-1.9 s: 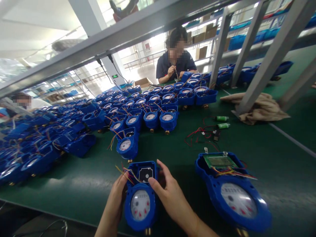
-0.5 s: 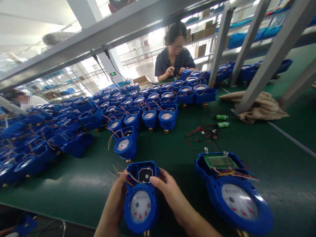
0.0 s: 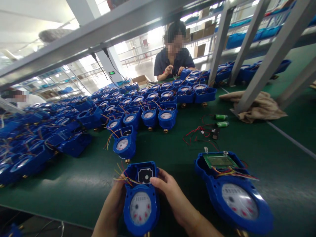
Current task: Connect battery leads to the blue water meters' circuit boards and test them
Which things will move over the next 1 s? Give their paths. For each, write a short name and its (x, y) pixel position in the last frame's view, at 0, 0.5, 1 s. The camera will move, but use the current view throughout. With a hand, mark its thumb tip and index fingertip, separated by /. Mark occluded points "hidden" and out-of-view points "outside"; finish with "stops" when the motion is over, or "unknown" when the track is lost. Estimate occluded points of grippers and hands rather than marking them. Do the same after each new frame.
left hand: (127, 171)/(137, 168) (129, 171)/(137, 169) (131, 181)/(136, 177)
right hand: (150, 177)/(149, 170) (149, 177)/(149, 168) (145, 186)/(146, 172)

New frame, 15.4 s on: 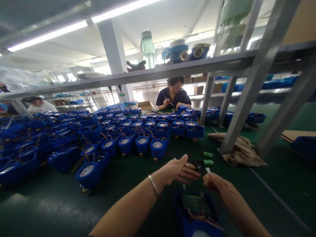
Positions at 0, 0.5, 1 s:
blue water meter with green circuit board: (198, 217) (201, 236) outside
left hand: (186, 153)/(194, 169) (181, 199)/(177, 193) (187, 210)/(185, 211)
right hand: (207, 171)/(206, 186) (204, 200)/(198, 195) (203, 213)/(198, 207)

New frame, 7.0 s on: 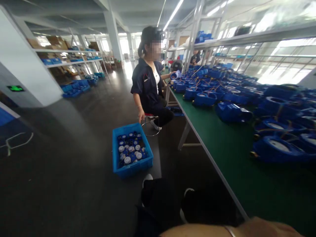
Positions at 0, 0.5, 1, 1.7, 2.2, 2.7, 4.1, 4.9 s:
bare blue meter body with brass fittings: hidden hidden (126, 157) (123, 152) (136, 141) (162, 120) hidden hidden
bare blue meter body with brass fittings: hidden hidden hidden (139, 151) (139, 137) (184, 101) hidden hidden

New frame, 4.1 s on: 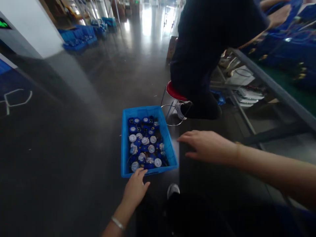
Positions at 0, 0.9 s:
left hand: (147, 182)/(147, 171) (135, 156)/(140, 146)
right hand: (189, 153)/(180, 142) (159, 146)/(159, 143)

